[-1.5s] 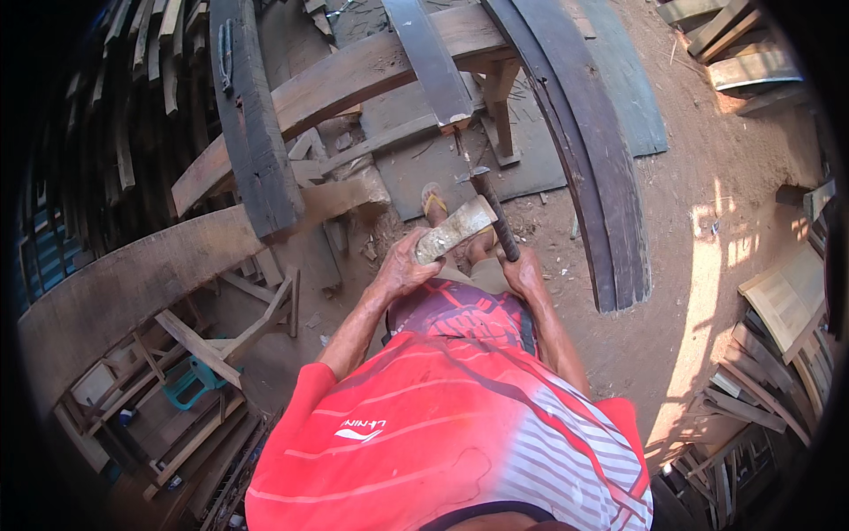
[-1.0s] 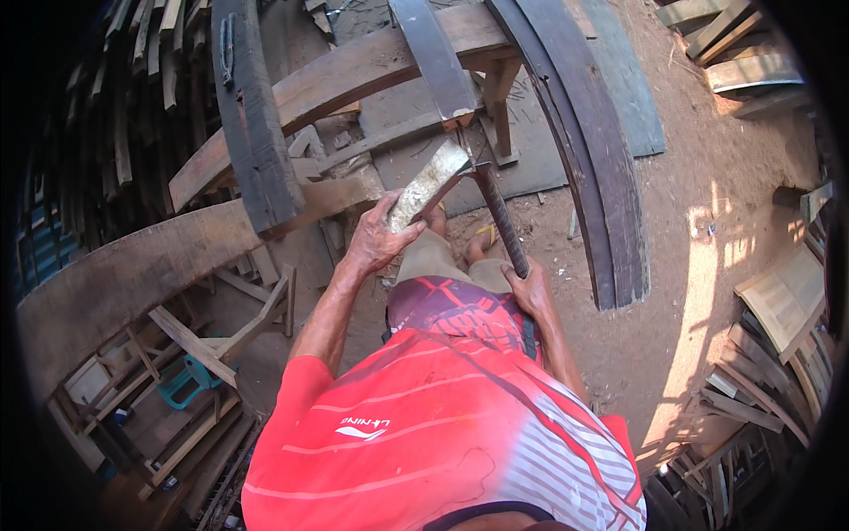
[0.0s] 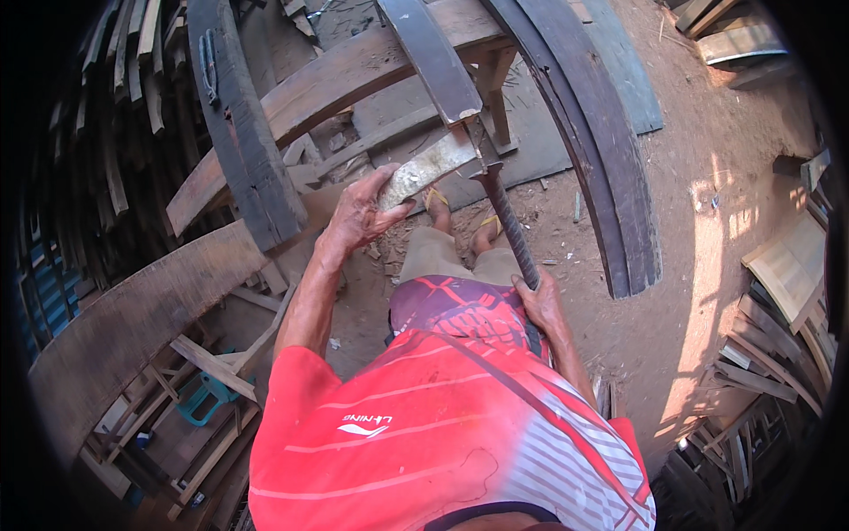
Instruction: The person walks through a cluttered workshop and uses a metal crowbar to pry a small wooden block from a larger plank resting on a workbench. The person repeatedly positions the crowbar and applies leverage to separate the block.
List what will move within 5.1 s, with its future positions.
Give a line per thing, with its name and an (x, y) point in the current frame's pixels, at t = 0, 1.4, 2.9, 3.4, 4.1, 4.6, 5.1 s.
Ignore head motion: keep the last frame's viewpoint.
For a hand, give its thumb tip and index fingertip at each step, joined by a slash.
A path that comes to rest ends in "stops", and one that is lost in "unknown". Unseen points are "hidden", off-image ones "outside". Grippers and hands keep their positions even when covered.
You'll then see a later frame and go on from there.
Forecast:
small pale wooden block: (427, 167) (434, 165) (428, 176) (427, 175) (438, 159) (505, 193) (578, 216)
ribbed metal crowbar: (509, 226) (490, 186) (495, 179) (483, 159) (490, 181) (544, 282) (532, 292)
left hand: (408, 208)/(398, 167) (406, 195)/(399, 158) (402, 194)/(396, 162) (410, 195)/(398, 170) (425, 185)/(408, 161) (519, 237)/(492, 219) (588, 268)/(582, 242)
right hand: (516, 279)/(523, 275) (497, 177)/(502, 180) (514, 160)/(520, 164) (501, 129)/(507, 131) (510, 170)/(517, 177) (530, 288)/(533, 273) (537, 286)/(538, 288)

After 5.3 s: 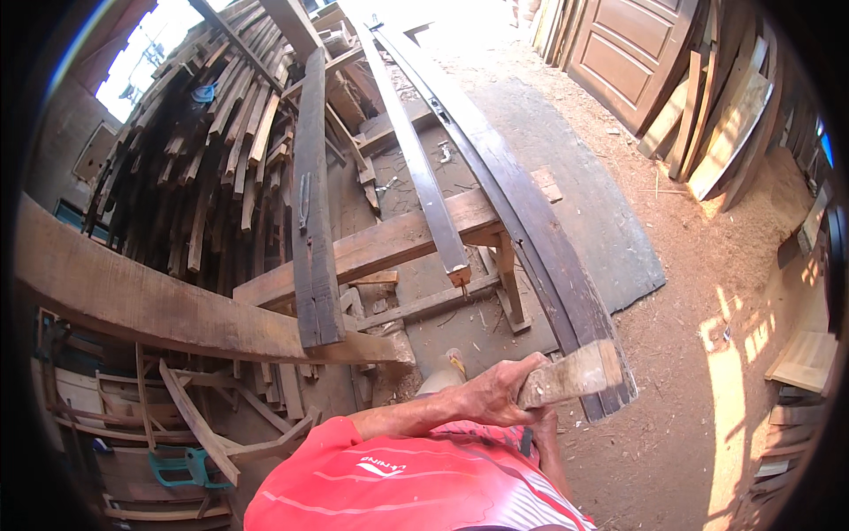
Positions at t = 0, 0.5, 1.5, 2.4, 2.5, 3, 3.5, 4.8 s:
small pale wooden block: (570, 376) (356, 241) (545, 373) (545, 343) (542, 347) (454, 339) (529, 365) (457, 275)
ribbed metal crowbar: (527, 441) (547, 379) (620, 343) (607, 226) (599, 220) (538, 359) (665, 396) (560, 445)
left hand: (544, 415)/(552, 376) (388, 268)/(377, 265) (536, 406)/(557, 396) (550, 349)/(592, 355) (543, 356)/(586, 365) (467, 335)/(505, 340) (538, 404)/(544, 383) (437, 299)/(428, 280)
right hand: (529, 412)/(530, 412) (530, 397)/(535, 408) (552, 350)/(553, 353) (588, 414)/(546, 394) (595, 417)/(566, 392) (647, 514)/(635, 509) unknown

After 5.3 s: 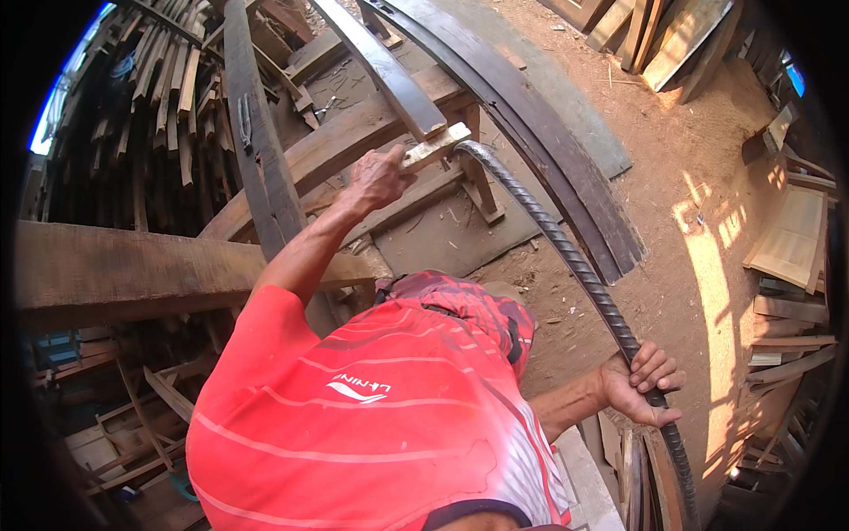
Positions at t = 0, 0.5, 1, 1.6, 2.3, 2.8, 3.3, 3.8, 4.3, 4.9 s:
small pale wooden block: (432, 147) (432, 149) (430, 147) (431, 140) (439, 139) (432, 136) (448, 122) (425, 149) (418, 160) (418, 160)
ribbed metal crowbar: (594, 285) (586, 290) (580, 300) (571, 320) (603, 301) (610, 284) (632, 263) (575, 303) (590, 321) (623, 358)
left hand: (413, 179)/(397, 164) (412, 179)/(396, 164) (412, 179)/(396, 163) (413, 171)/(396, 159) (420, 170)/(412, 150) (412, 170)/(408, 151) (425, 161)/(417, 143) (406, 185)/(395, 158) (591, 266)/(581, 242) (515, 242)/(498, 176)
right hand: (683, 419)/(661, 387) (683, 420)/(657, 385) (655, 398)/(632, 375) (624, 422)/(607, 392) (691, 411)/(667, 389) (715, 396)/(680, 377) (767, 413)/(729, 395) (661, 396)/(640, 381) (657, 428)/(639, 381) outside/(689, 515)

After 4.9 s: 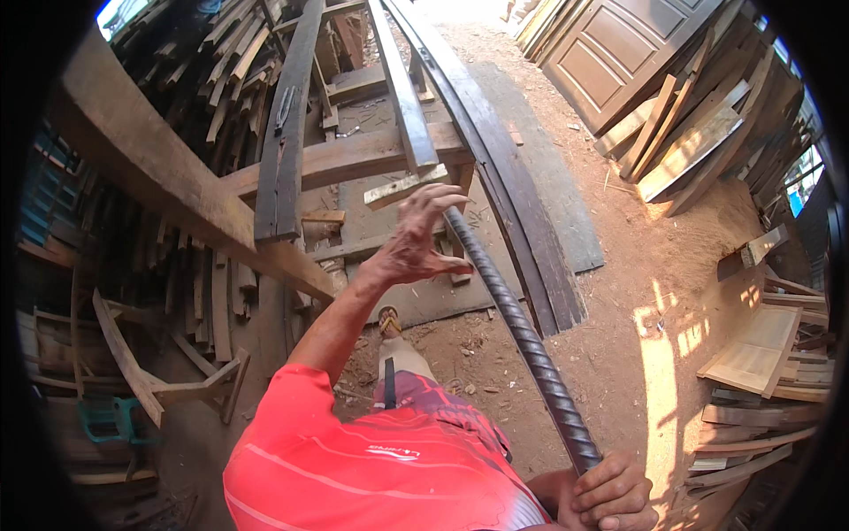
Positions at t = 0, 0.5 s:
left hand: (460, 266)/(458, 204) (401, 197)/(391, 180)

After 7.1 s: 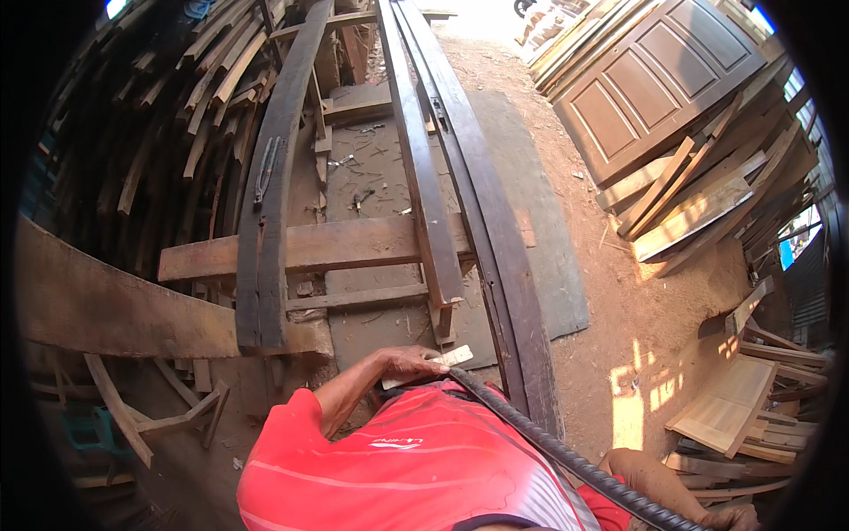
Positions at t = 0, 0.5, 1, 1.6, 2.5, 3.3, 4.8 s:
small pale wooden block: (431, 365) (402, 353) (344, 332) (340, 206) (412, 355) (550, 376) (489, 407)
ribbed metal crowbar: hidden hidden (472, 434) (474, 450) hidden (583, 452) (520, 465)
left hand: (448, 371)/(445, 369) (411, 348)/(422, 342) (351, 327)/(366, 325) (347, 186)/(351, 197) (410, 372)/(411, 354) (549, 372)/(569, 374) (501, 412)/(502, 405)

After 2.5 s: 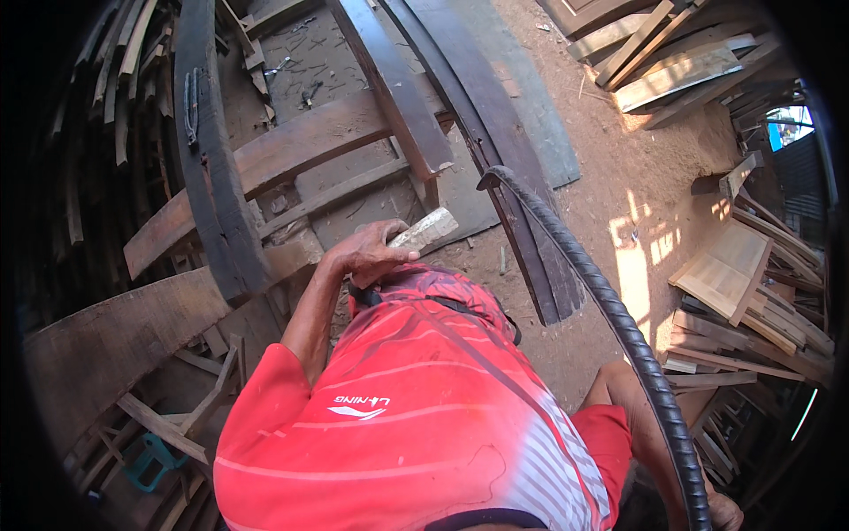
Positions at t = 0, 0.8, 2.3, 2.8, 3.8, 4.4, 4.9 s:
small pale wooden block: (411, 242) (574, 243) (512, 285) (514, 265) (516, 278) (510, 276) (418, 204)
ribbed metal crowbar: hidden (628, 333) (554, 344) (566, 333) (553, 329) (549, 329) (541, 324)
left hand: (415, 262)/(410, 241) (576, 239)/(594, 238) (528, 290)/(524, 280) (530, 271)/(525, 252) (530, 288)/(528, 280) (510, 307)/(506, 267) (423, 212)/(414, 208)

